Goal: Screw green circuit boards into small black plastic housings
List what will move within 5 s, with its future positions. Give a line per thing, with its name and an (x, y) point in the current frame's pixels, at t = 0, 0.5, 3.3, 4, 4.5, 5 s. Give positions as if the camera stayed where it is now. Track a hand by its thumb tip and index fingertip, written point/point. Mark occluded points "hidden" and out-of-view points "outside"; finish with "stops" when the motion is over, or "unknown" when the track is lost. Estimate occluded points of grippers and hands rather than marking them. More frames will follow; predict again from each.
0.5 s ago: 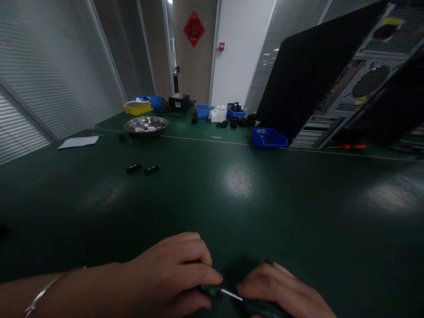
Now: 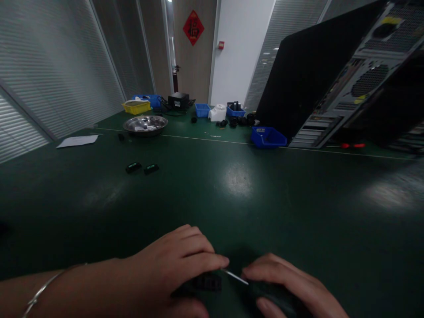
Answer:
green-handled screwdriver: hidden hidden (257, 308) outside outside outside
small black plastic housing: (208, 283) (205, 289) (216, 306) (213, 315) outside outside
left hand: outside/(234, 272) (205, 308)/(225, 291) outside/(228, 309) outside/(231, 298) outside/(235, 300) outside/(234, 286)

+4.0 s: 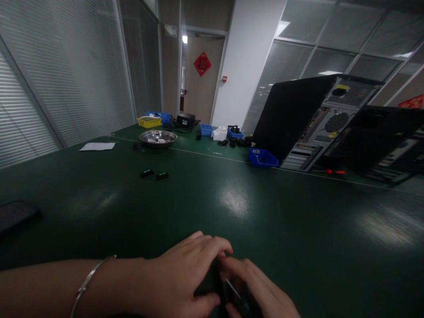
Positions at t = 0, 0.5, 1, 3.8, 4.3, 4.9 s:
green-handled screwdriver: (253, 295) (254, 308) (245, 300) (269, 257) (260, 248) (262, 252)
small black plastic housing: (219, 281) (222, 288) (218, 287) hidden (218, 264) (217, 261)
left hand: (215, 308)/(233, 268) outside/(235, 271) outside/(235, 262) unknown

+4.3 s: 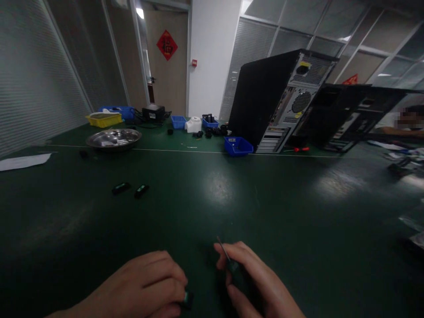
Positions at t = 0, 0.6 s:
left hand: (170, 298)/(185, 309) (166, 301)/(195, 298)

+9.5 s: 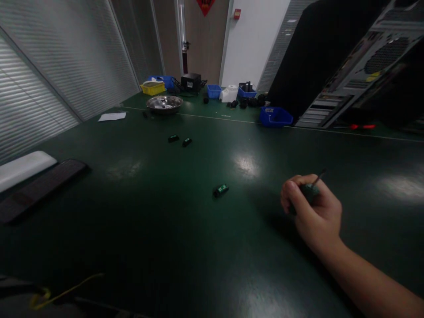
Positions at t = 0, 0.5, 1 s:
green-handled screwdriver: (308, 192) (307, 192) (297, 192)
right hand: (286, 185)/(292, 194) (286, 183)/(290, 194) (276, 185)/(279, 194)

